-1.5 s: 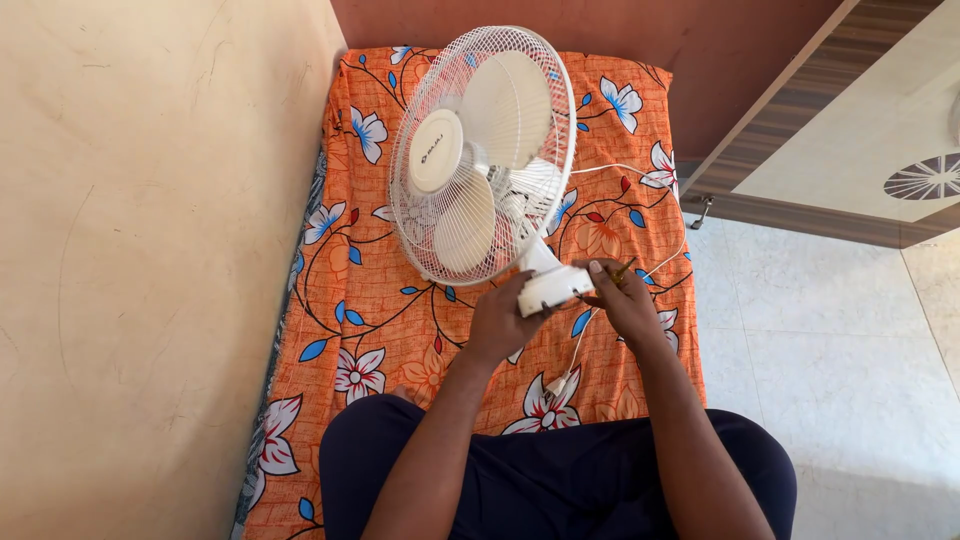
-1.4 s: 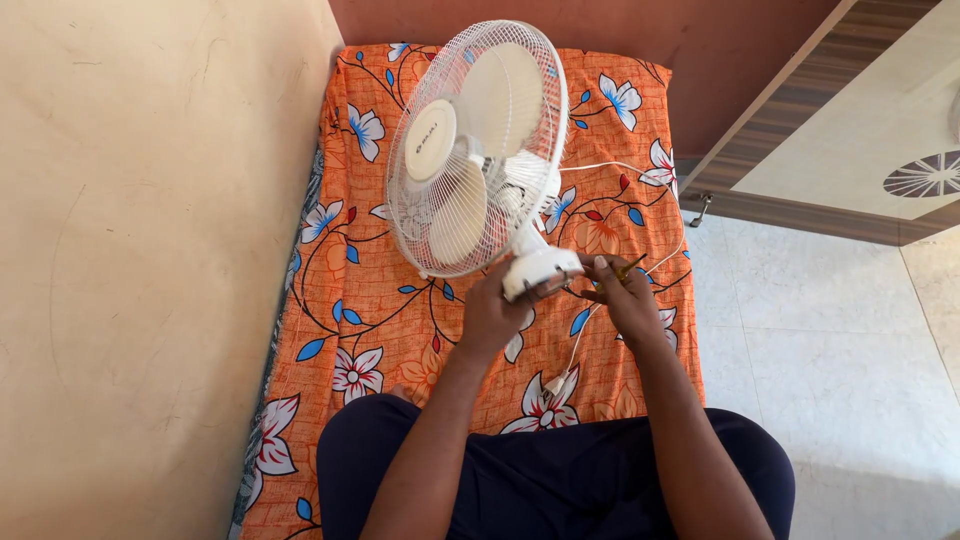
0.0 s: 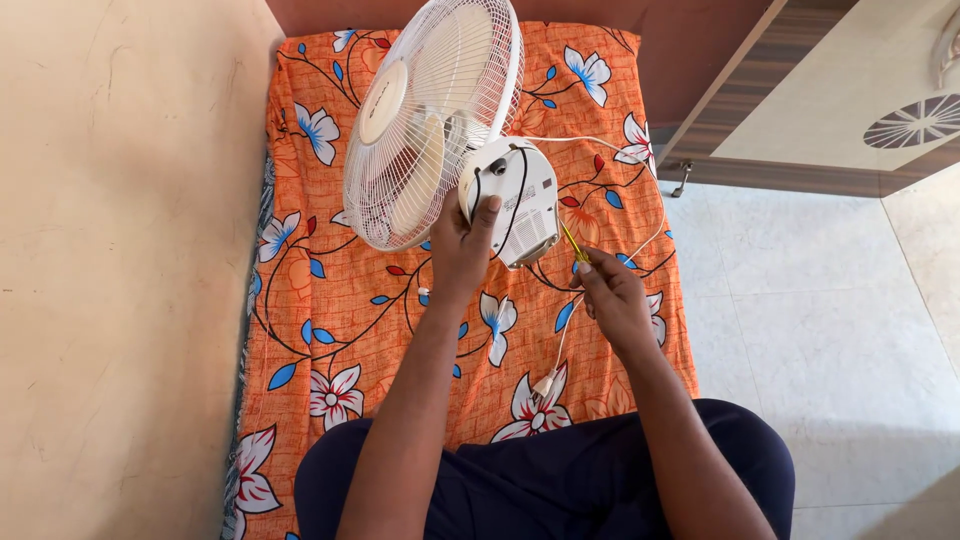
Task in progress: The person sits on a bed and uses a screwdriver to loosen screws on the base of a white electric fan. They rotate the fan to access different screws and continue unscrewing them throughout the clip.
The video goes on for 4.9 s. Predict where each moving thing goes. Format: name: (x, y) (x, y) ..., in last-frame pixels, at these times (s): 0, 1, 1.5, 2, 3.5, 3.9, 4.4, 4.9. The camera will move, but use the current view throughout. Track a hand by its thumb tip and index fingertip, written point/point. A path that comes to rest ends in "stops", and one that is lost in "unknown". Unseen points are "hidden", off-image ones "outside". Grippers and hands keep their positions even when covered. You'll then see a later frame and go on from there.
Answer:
white electric fan: (458, 147) (452, 164) (447, 179) (459, 178) (455, 185) stops
yellow screwdriver: (581, 255) (602, 249) (607, 251) (591, 296) (580, 303) (580, 300) (576, 300) (570, 300)
left hand: (496, 199)/(492, 199) (527, 290)/(508, 259) (499, 269)/(491, 255) (491, 241)/(484, 228) (489, 246)/(477, 226) stops
right hand: (584, 268)/(579, 252) (605, 254)/(598, 251) (609, 255)/(602, 252) (595, 308)/(600, 289) (583, 313)/(587, 297) (582, 310)/(588, 293) (573, 313)/(580, 288) (580, 316)/(567, 293)

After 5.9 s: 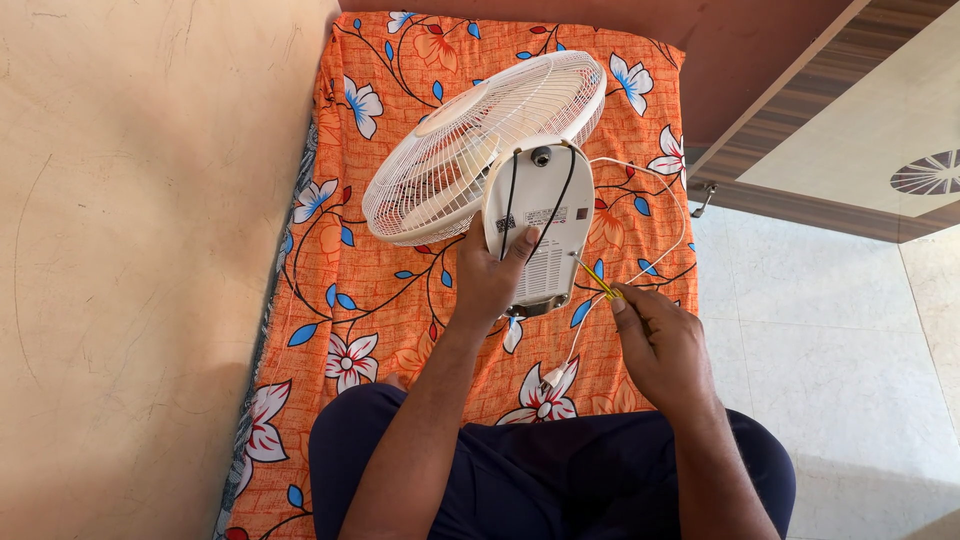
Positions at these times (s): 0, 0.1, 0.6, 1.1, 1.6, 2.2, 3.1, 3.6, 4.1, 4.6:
yellow screwdriver: (612, 293) (613, 293) (608, 295) (609, 293) (607, 293) (606, 287) (606, 288) (608, 294) (555, 315) (542, 308)
left hand: (533, 234)/(520, 215) (533, 234)/(520, 215) (533, 233)/(521, 217) (534, 234)/(521, 216) (536, 233)/(524, 212) (537, 233)/(521, 214) (536, 234)/(522, 214) (537, 235)/(522, 214) (515, 231)/(516, 196) (515, 231)/(522, 199)
right hand: (618, 301)/(617, 287) (618, 299)/(617, 288) (616, 303)/(617, 293) (611, 302)/(616, 287) (605, 303)/(614, 286) (607, 307)/(605, 282) (604, 302)/(605, 283) (605, 319)/(594, 308) (553, 330)/(557, 302) (540, 321)/(546, 297)

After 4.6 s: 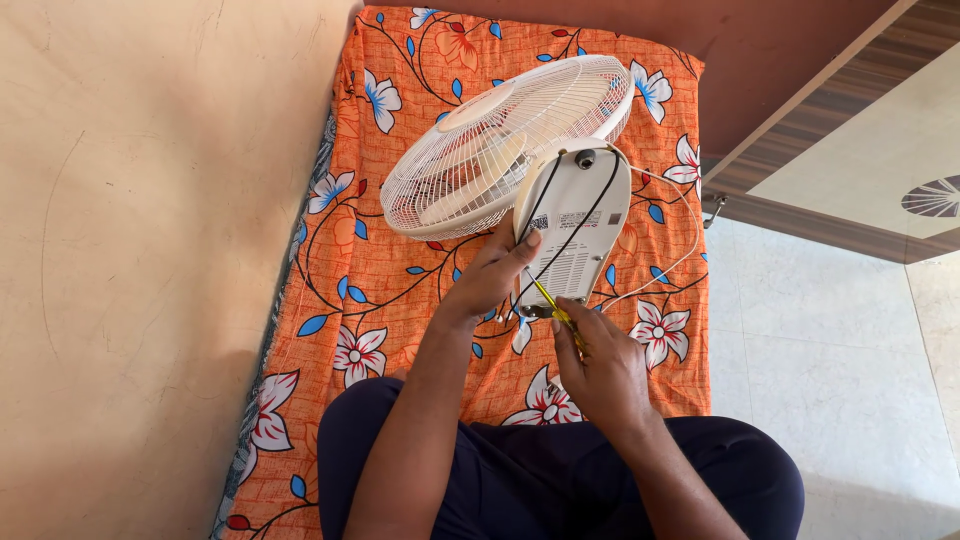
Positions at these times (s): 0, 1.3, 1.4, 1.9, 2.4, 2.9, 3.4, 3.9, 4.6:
yellow screwdriver: (558, 312) (541, 299) (541, 300) (546, 315) (547, 331) (539, 323) stops
right hand: (556, 325)/(562, 302) (552, 334)/(541, 291) (554, 332)/(539, 291) (545, 338)/(555, 308) (558, 342)/(540, 338) (551, 330)/(522, 320) stops

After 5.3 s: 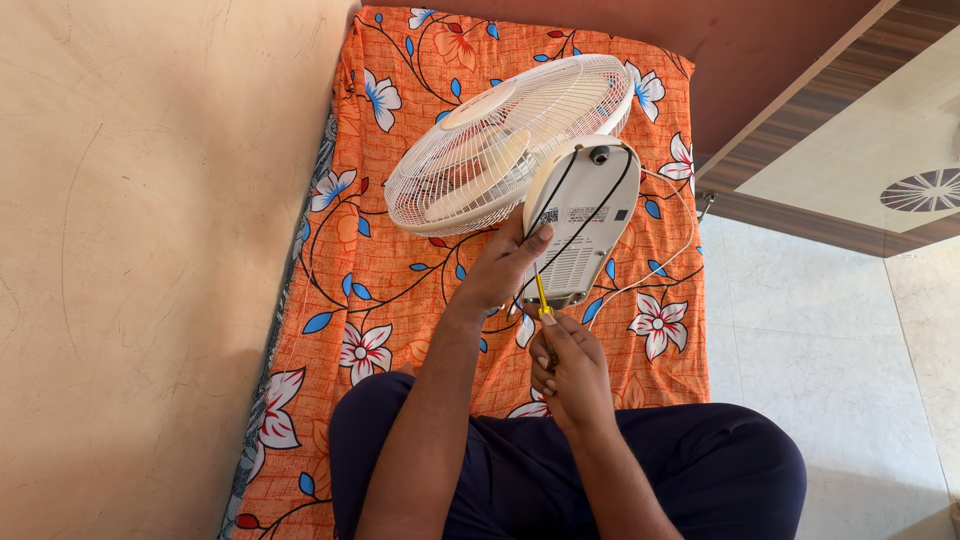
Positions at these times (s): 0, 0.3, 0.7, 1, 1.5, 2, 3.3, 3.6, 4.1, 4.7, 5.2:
yellow screwdriver: (545, 310) (550, 308) (560, 296) (558, 301) (551, 301) (623, 307) (618, 308) (619, 306) (622, 306) (622, 332) (602, 335)
right hand: (552, 319)/(525, 310) (543, 313)/(533, 306) (556, 319)/(561, 287) (559, 306)/(561, 287) (549, 326)/(536, 293) (620, 319)/(618, 303) (624, 312)/(608, 310) (622, 309)/(610, 307) (620, 311)/(626, 291) (616, 337)/(616, 332) (609, 338)/(585, 345)

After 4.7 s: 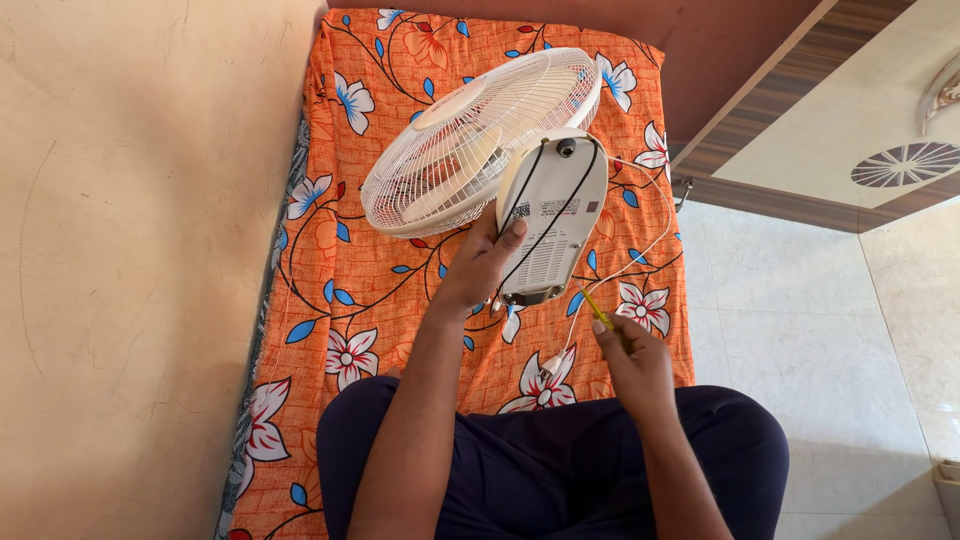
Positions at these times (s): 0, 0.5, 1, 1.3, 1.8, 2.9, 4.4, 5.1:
yellow screwdriver: (603, 320) (585, 324) (592, 296) (592, 295) (593, 297) (590, 326) stops
right hand: (597, 325)/(598, 320) (591, 326)/(569, 335) (601, 301)/(572, 308) (602, 298)/(572, 307) (605, 296)/(576, 308) (596, 325)/(577, 341) (579, 325)/(563, 345) (576, 328)/(585, 335)

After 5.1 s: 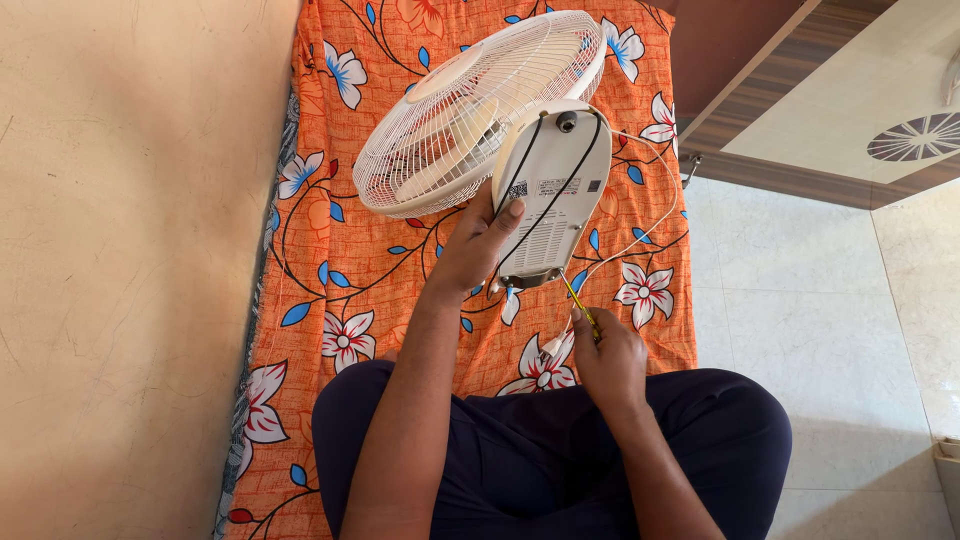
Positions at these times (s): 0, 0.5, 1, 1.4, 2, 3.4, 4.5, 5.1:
right hand: (577, 312)/(586, 320) (582, 306)/(565, 320) (573, 314)/(584, 307) (588, 308)/(569, 311) (575, 315)/(586, 301) (577, 315)/(563, 320) (569, 316)/(570, 318) (569, 315)/(574, 314)

